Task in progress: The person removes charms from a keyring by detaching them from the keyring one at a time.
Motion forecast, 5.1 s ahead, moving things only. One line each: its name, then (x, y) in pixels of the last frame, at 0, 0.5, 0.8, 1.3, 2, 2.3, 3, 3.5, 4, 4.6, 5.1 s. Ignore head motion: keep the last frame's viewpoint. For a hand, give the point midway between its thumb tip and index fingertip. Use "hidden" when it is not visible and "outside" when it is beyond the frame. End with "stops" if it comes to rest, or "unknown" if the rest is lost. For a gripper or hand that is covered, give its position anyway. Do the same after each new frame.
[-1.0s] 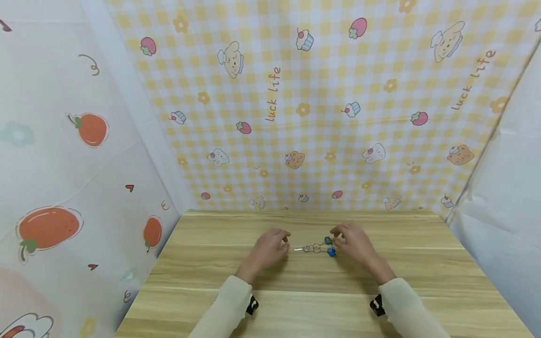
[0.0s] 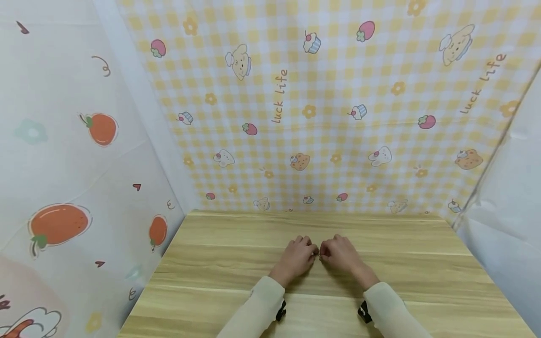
right hand: (319, 259) (322, 259) (322, 258) (321, 254) (320, 246) (319, 246) (316, 245) (315, 248) (316, 249) stops

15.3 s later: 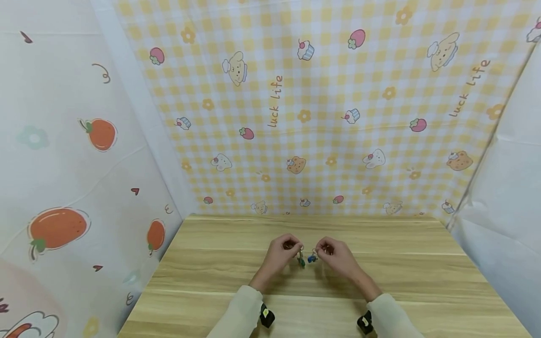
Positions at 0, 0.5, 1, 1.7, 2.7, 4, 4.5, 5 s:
blue charm with clasp: (312, 259) (328, 248) (342, 245) (357, 246) stops
right hand: (314, 253) (329, 241) (345, 237) (365, 239) (368, 244) (304, 254) stops

